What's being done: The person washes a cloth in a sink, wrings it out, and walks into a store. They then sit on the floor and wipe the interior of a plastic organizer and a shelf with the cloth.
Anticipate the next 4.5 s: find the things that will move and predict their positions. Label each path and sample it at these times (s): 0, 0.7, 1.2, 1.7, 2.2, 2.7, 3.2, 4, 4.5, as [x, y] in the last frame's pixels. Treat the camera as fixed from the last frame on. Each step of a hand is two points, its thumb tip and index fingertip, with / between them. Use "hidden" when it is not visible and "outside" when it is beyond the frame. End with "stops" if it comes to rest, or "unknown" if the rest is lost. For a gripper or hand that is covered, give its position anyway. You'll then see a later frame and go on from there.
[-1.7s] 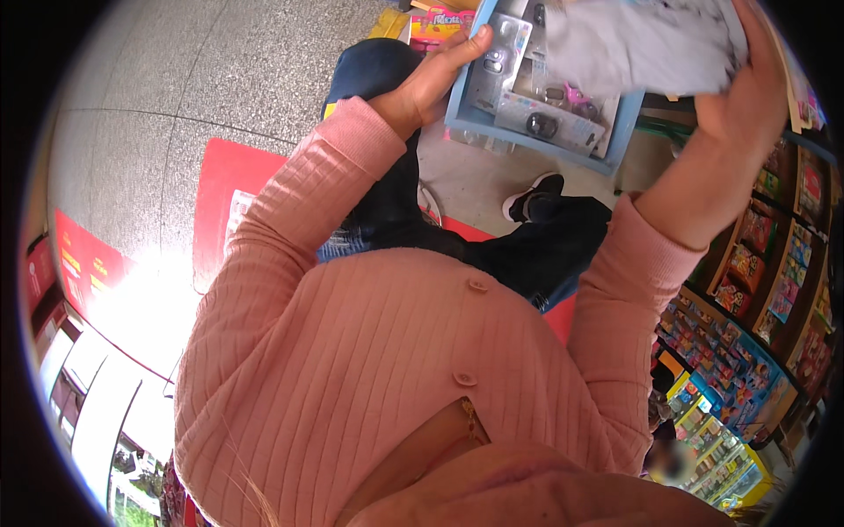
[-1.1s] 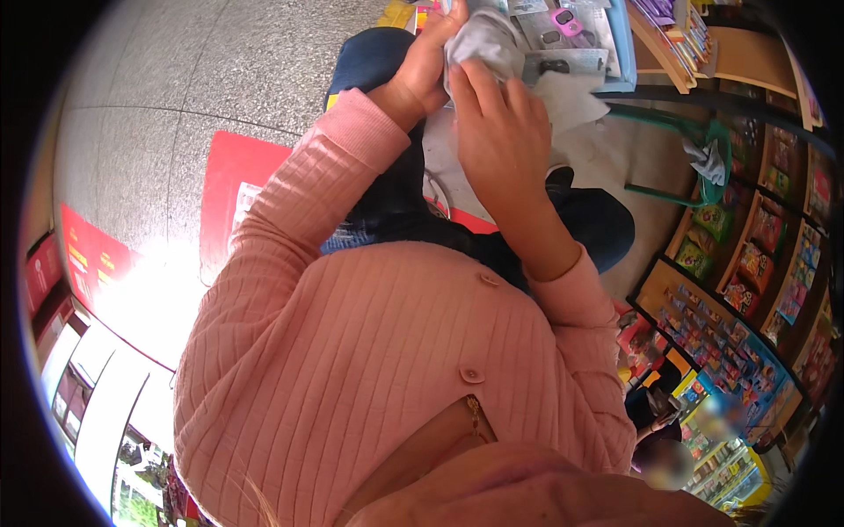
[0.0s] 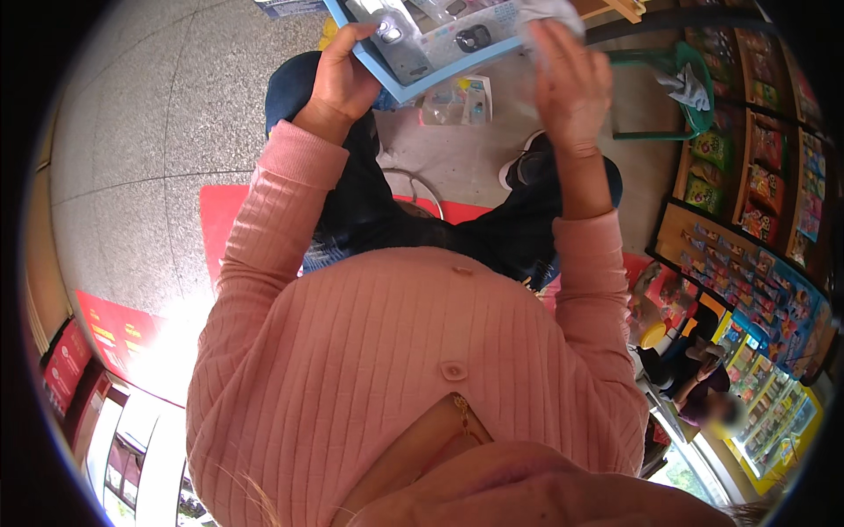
light blue plastic tray: [429, 33] [429, 37] [457, 29] [456, 27] [466, 80] [432, 113] [436, 119] [430, 126] [431, 129]
light gray cloth: [547, 24] [548, 31] [615, 57] [565, 97] [557, 163] [520, 180] stops
bunch of carded watches with a pink-green toy: hidden hidden outside outside outside outside [422, 95] [392, 45] [430, 103]
left hand: [366, 26]/[385, 14] [365, 28]/[385, 16] [370, 37]/[396, 38] [376, 46]/[393, 34] [368, 86]/[386, 54] [411, 157]/[447, 54] [430, 86]/[477, 61] [376, 49]/[403, 5] [478, 95]/[515, 50]
right hand: [543, 63]/[526, 30] [543, 80]/[535, 46] [669, 17]/[660, 3] [569, 81]/[569, 67] [560, 115]/[542, 80] [506, 145]/[505, 107] stops

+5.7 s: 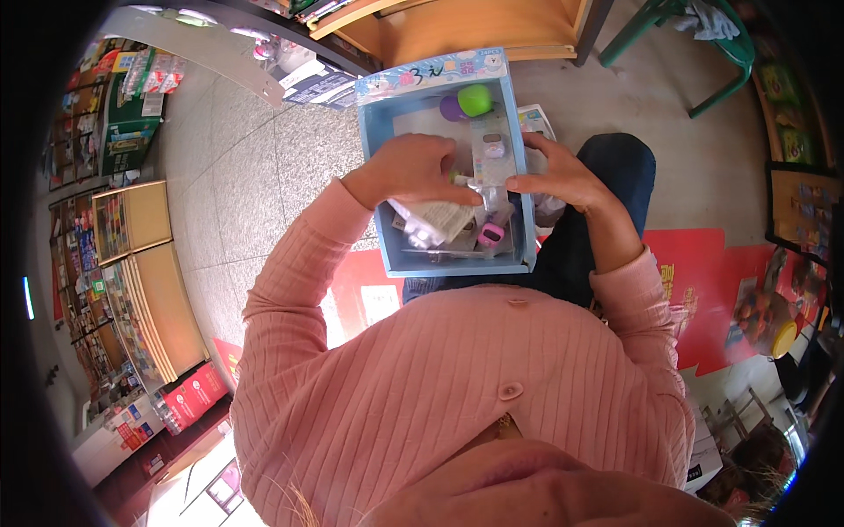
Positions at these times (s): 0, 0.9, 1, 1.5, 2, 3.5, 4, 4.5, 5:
light blue plastic tray: [446, 165] [448, 165] [449, 166] [526, 114] [624, 95] [546, 107] [538, 117] [540, 112] [540, 107]
light gray cloth: [549, 206] [550, 208] [550, 209] [622, 170] [698, 145] [631, 150] [623, 157] [624, 152] [627, 149]
bunch of carded watches with a pink-green toy: [438, 211] [428, 184] [428, 175] [281, 83] [449, 114] hidden hidden hidden hidden
green and purple capsule toy: [467, 103] [467, 103] [467, 103] [467, 103] [467, 103] [467, 103] [555, 90] [553, 94] [538, 87]
bunch of carded digital watches: [493, 152] [493, 152] [493, 152] [493, 152] [493, 152] [493, 152] [580, 100] [582, 99] [618, 101]
left hand: [469, 207]/[443, 172] [460, 163]/[464, 143] [450, 146]/[456, 128] [282, 22]/[352, 5] [442, 97]/[454, 108] [551, 103]/[562, 37] [559, 115]/[567, 60] [556, 119]/[571, 60] [547, 103]/[550, 67]
right hand: [511, 184]/[514, 139] [513, 187]/[513, 140] [515, 185]/[514, 139] [612, 119]/[602, 110] [696, 95]/[682, 94] [614, 101]/[615, 82] [604, 104]/[603, 82] [603, 105]/[602, 81] [606, 102]/[609, 77]

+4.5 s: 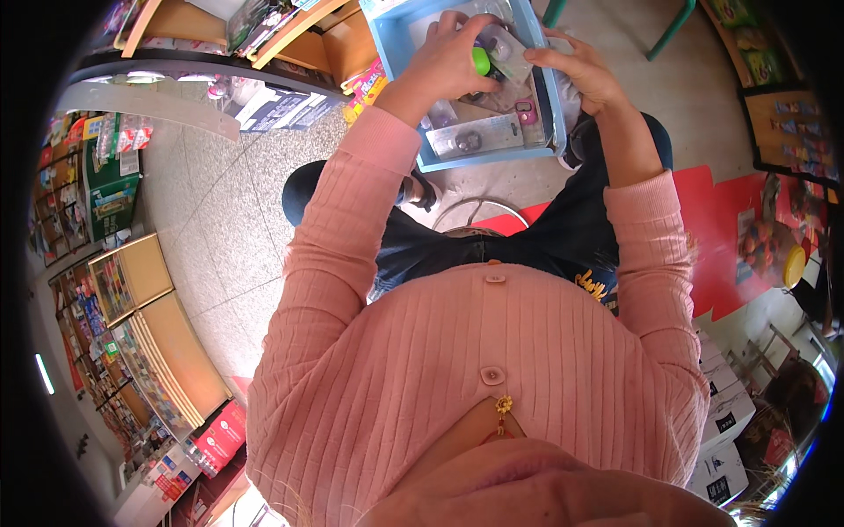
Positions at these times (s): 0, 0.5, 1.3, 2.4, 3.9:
light blue plastic tray: [472, 82] [472, 77] [527, 60] [507, 62] [496, 86]
light gray cloth: [568, 99] [570, 95] [599, 75] [587, 71] [578, 84]
green and purple capsule toy: [479, 61] [463, 58] [415, 88] [464, 140] [464, 140]
blue and yellow capsule toy: [481, 36] [481, 36] [481, 36] [481, 36] [472, 95]
bunch of carded digital watches: [504, 55] [538, 47] [538, 47] [538, 47] [514, 77]
left hand: [492, 85]/[492, 24] [480, 72]/[472, 36] [414, 68]/[417, 73] [421, 59]/[405, 43] [476, 123]/[485, 70]
right hand: [529, 57]/[530, 36] [533, 53]/[537, 31] [578, 19]/[582, 6] [564, 23]/[568, 2] [540, 40]/[542, 19]

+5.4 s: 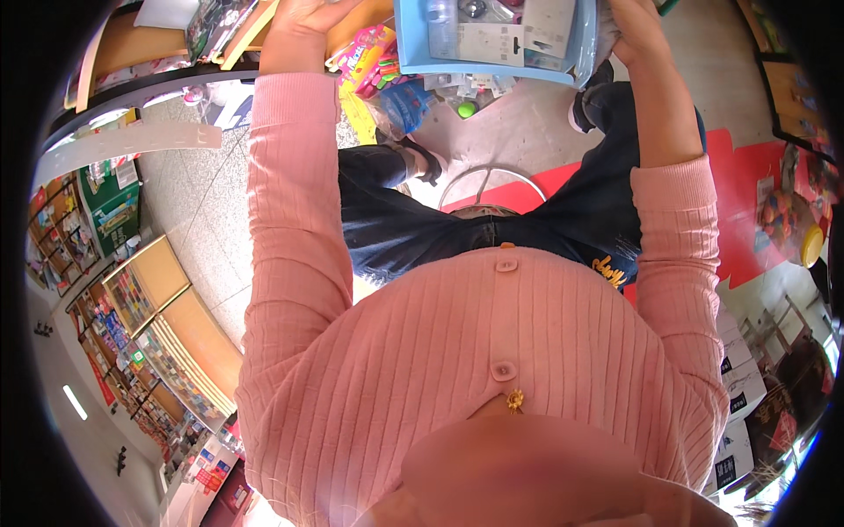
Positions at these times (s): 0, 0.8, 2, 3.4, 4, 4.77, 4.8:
light blue plastic tray: [501, 33] [591, 20] [482, 24] [471, 53] [478, 42] [575, 31] [576, 30]
light gray cloth: [605, 32] [663, 22] [584, 33] [590, 48] [606, 43] [643, 33] [645, 33]
bunch of carded digital watches: [485, 42] [485, 42] [485, 42] [467, 70] [309, 23] [451, 90] [453, 89]
left hand: outside [477, 89]/[458, 74] [467, 45]/outside [476, 75]/[469, 26] outside [456, 95]/[440, 89] [455, 93]/[438, 85]

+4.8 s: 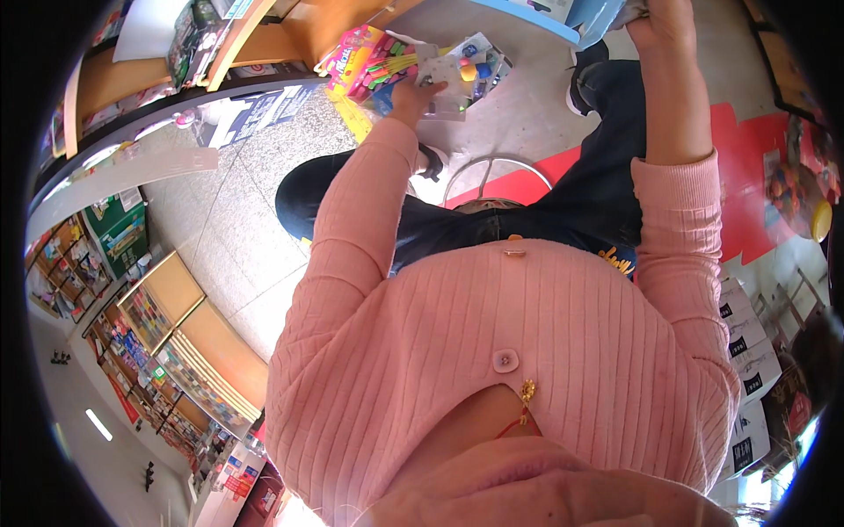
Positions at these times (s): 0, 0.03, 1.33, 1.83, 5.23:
light blue plastic tray: [561, 16] [562, 15] [472, 1] outside hidden
light gray cloth: [633, 12] [635, 11] [578, 11] [576, 26] hidden
bunch of carded digital watches: [443, 84] [445, 83] [468, 95] stops
long flat packet with barcode: [522, 30] [522, 30] [522, 30] [502, 2] [430, 61]
left hand: [448, 89]/[432, 85] [447, 88]/[429, 81] [478, 18]/outside [516, 54]/[471, 10] [422, 86]/[414, 79]

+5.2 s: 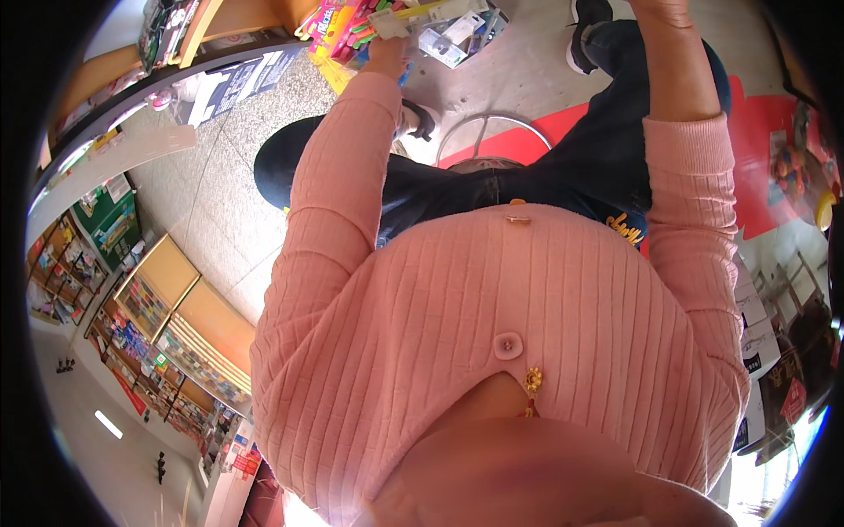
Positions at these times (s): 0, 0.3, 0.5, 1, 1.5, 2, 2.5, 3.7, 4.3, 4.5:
light gray cloth: hidden hidden hidden outside outside outside outside [479, 36] [559, 82] [535, 26]
left hand: [414, 40]/[406, 34] [396, 41]/[391, 35] [387, 27]/[364, 12] [313, 0]/outside outside [325, 4]/outside [348, 3]/outside outside outside outside

